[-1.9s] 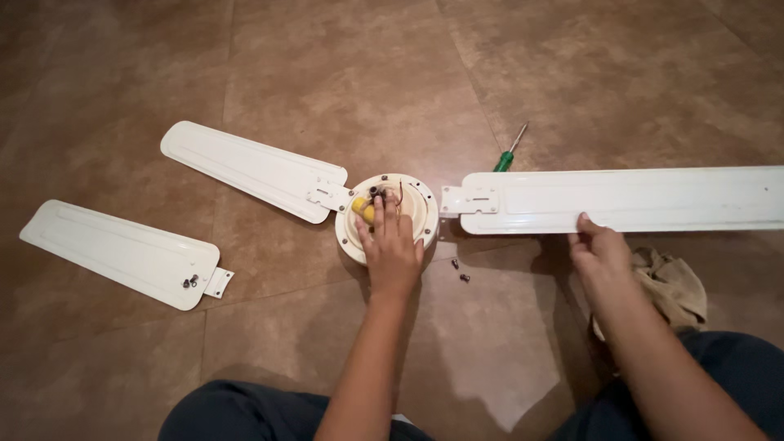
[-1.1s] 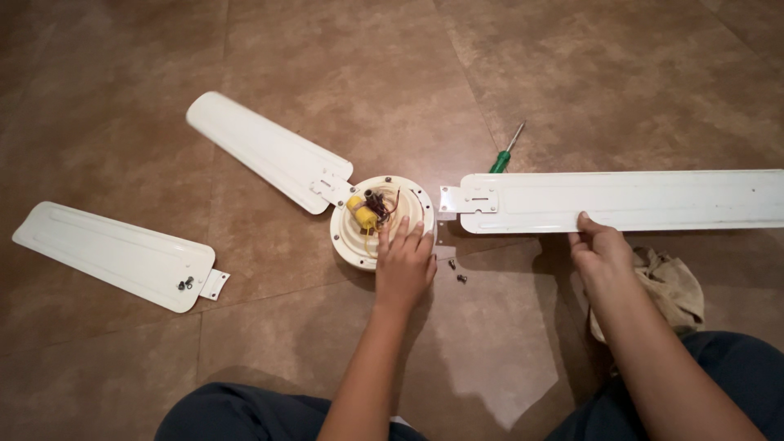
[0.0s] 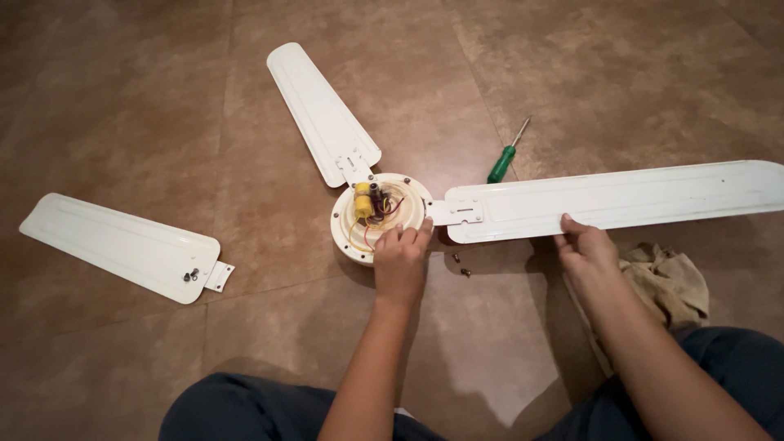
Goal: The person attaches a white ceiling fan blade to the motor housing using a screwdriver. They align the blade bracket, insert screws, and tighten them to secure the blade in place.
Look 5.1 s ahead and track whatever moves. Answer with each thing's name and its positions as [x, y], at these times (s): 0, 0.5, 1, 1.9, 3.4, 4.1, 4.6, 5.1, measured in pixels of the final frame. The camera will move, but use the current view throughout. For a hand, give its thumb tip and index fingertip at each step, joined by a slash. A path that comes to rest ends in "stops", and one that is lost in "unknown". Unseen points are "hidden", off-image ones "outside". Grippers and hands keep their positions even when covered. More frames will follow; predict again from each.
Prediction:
white fan blade: [610, 201] [602, 203] [603, 198] [596, 201] [594, 206] [613, 203] [624, 211] [621, 212]
left hand: [423, 242]/[428, 218] [424, 242]/[429, 221] [423, 240]/[424, 221] [433, 241]/[431, 240] [410, 240]/[415, 205] [421, 239]/[417, 205] [415, 234]/[415, 206] [416, 235]/[423, 210]

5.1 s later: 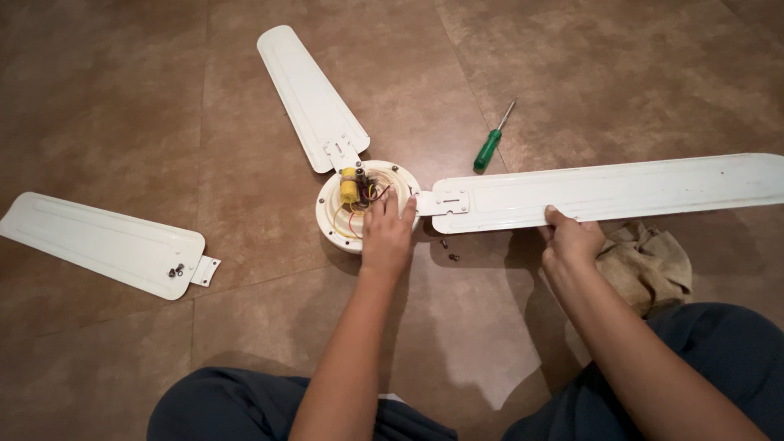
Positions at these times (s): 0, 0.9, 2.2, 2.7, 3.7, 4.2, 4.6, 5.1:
white fan blade: [603, 192] [602, 189] [599, 196] [592, 205] [585, 205] stops
small metal screw: [453, 257] [453, 257] [453, 257] [453, 257] [453, 257] [454, 240] [454, 227] [455, 209]
left hand: [403, 222]/[411, 196] [408, 234]/[413, 199] [408, 238]/[414, 195] [405, 227]/[416, 199] [413, 231]/[416, 196] [411, 230]/[418, 195] [408, 225]/[418, 195] [412, 231]/[416, 196]
right hand: [551, 209]/[565, 198] [549, 204]/[563, 191] [547, 209]/[560, 197] [545, 216]/[557, 209] [474, 240]/[477, 244] [450, 265]/[442, 254] [457, 252]/[450, 242] [459, 209]/[459, 202]

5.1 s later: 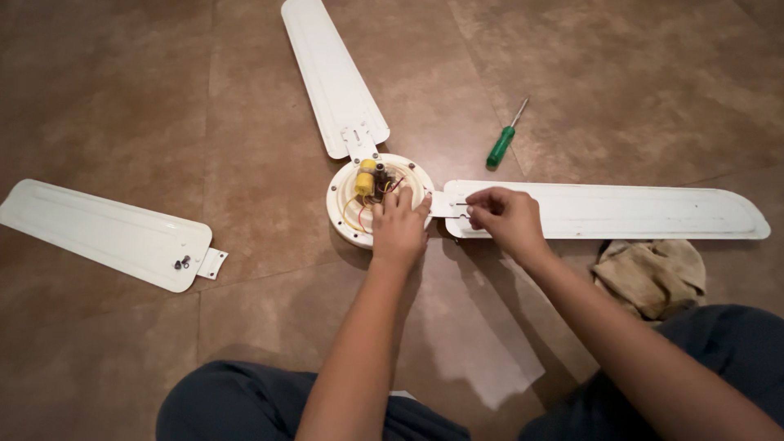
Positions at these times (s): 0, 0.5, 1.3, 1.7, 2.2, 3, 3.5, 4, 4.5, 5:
small metal screw: [468, 211] [451, 191] [456, 190] [466, 206] [487, 200] [483, 197] [487, 195] [485, 194] [489, 201] [481, 193]
left hand: [423, 232]/[428, 197] [422, 223]/[431, 193] [436, 221]/[433, 179] [462, 205]/[463, 197] [482, 199]/[483, 202] [479, 199]/[486, 201] [480, 194]/[482, 191] [479, 194]/[479, 183] [481, 202]/[475, 181] [475, 195]/[466, 175]
right hand: [473, 211]/[473, 204] [455, 194]/[450, 186] [461, 196]/[460, 185] [474, 208]/[472, 199] [495, 205]/[495, 180] [500, 203]/[504, 185] [503, 198]/[509, 178] [501, 196]/[509, 174] [503, 199]/[509, 163] [496, 195]/[496, 181]

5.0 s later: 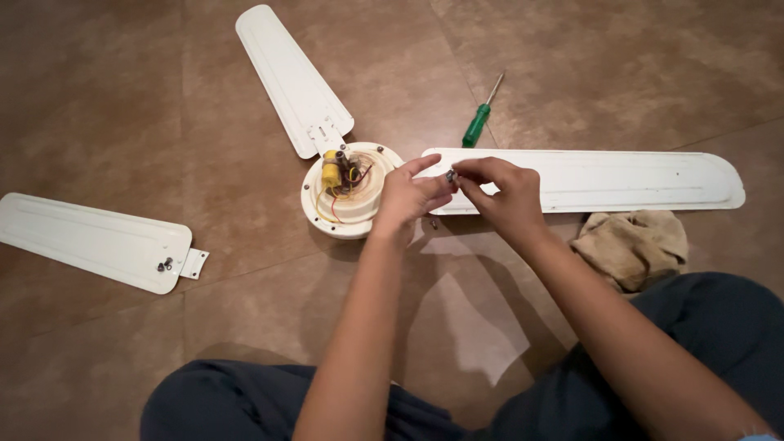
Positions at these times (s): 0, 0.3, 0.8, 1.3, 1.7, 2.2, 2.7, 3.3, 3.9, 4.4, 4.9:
white fan blade: [575, 180] [575, 180] [577, 181] [577, 179] [578, 179] [577, 175] [578, 173] [571, 168] stops
small metal screw: [452, 175] [450, 166] [411, 168] stops
left hand: [445, 178]/[437, 158] [420, 200]/[412, 194] [434, 195]/[436, 191] [438, 201]/[432, 191] [435, 198]/[431, 188] [439, 196]/[436, 188] [440, 194]/[436, 184] [439, 184]/[438, 177] [439, 187]/[433, 183] [434, 182]/[432, 178] [437, 188]/[434, 184]
right hand: [461, 177]/[459, 162] [459, 166]/[454, 158] [418, 166]/[412, 158] [413, 165]/[406, 160] [412, 167]/[404, 162] [416, 166]/[408, 162] [420, 161]/[411, 157] [414, 164]/[410, 157] [412, 171]/[404, 166] [411, 167]/[408, 159] [413, 168]/[411, 162]

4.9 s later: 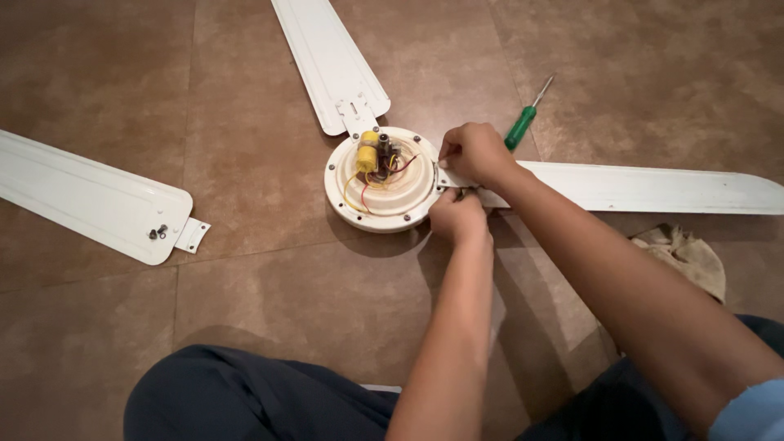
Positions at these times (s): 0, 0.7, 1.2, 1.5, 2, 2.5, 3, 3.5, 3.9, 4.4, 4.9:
white fan blade: [619, 187] [622, 184] [623, 189] [612, 190] [611, 200] [602, 201] [610, 192] [610, 175] [613, 174] [613, 175] [612, 166]
left hand: [470, 189]/[466, 184] [470, 186]/[469, 195] [481, 188]/[465, 179] [480, 197]/[461, 184] [418, 199]/[419, 208] [382, 229]/[340, 138] [413, 222]/[343, 155] [436, 209]/[352, 170] stops
right hand: [447, 164]/[445, 156] [450, 166]/[444, 159] [462, 176]/[443, 160] [460, 182]/[438, 166] [445, 183]/[442, 174] [441, 216]/[431, 177] [446, 197]/[440, 161] [455, 181]/[438, 145] [455, 183]/[439, 149] [454, 177]/[449, 151] [453, 177]/[443, 142]

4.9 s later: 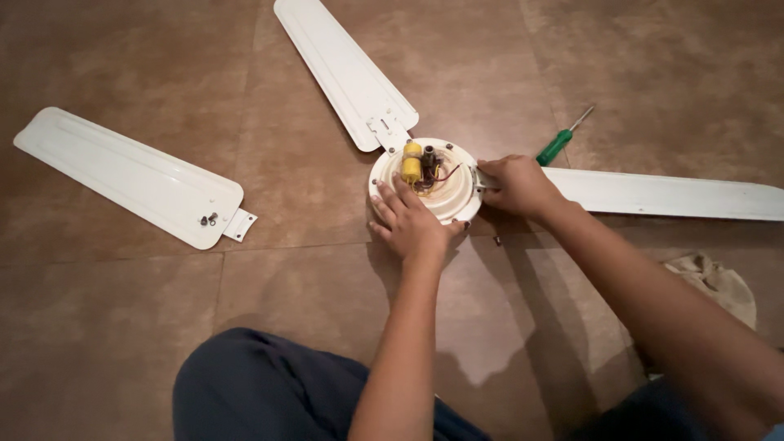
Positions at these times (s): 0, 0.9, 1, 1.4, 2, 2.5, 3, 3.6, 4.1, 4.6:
green-handled screwdriver: [565, 135] [565, 135] [565, 135] [565, 135] [565, 135] [565, 135] [565, 135] [565, 135] [562, 136] [549, 135]
left hand: [465, 224]/[391, 175] [462, 227]/[391, 174] [462, 228]/[391, 173] [462, 226]/[392, 173] [460, 229]/[385, 173] [483, 209]/[470, 148] [476, 198]/[459, 132] stops
right hand: [485, 193]/[477, 160] [496, 185]/[484, 168] [493, 186]/[484, 166] [489, 198]/[483, 170] [488, 204]/[483, 176] [488, 203]/[482, 177] [486, 199]/[474, 177] [488, 195]/[478, 175] [546, 170]/[528, 157] [538, 153]/[533, 136]

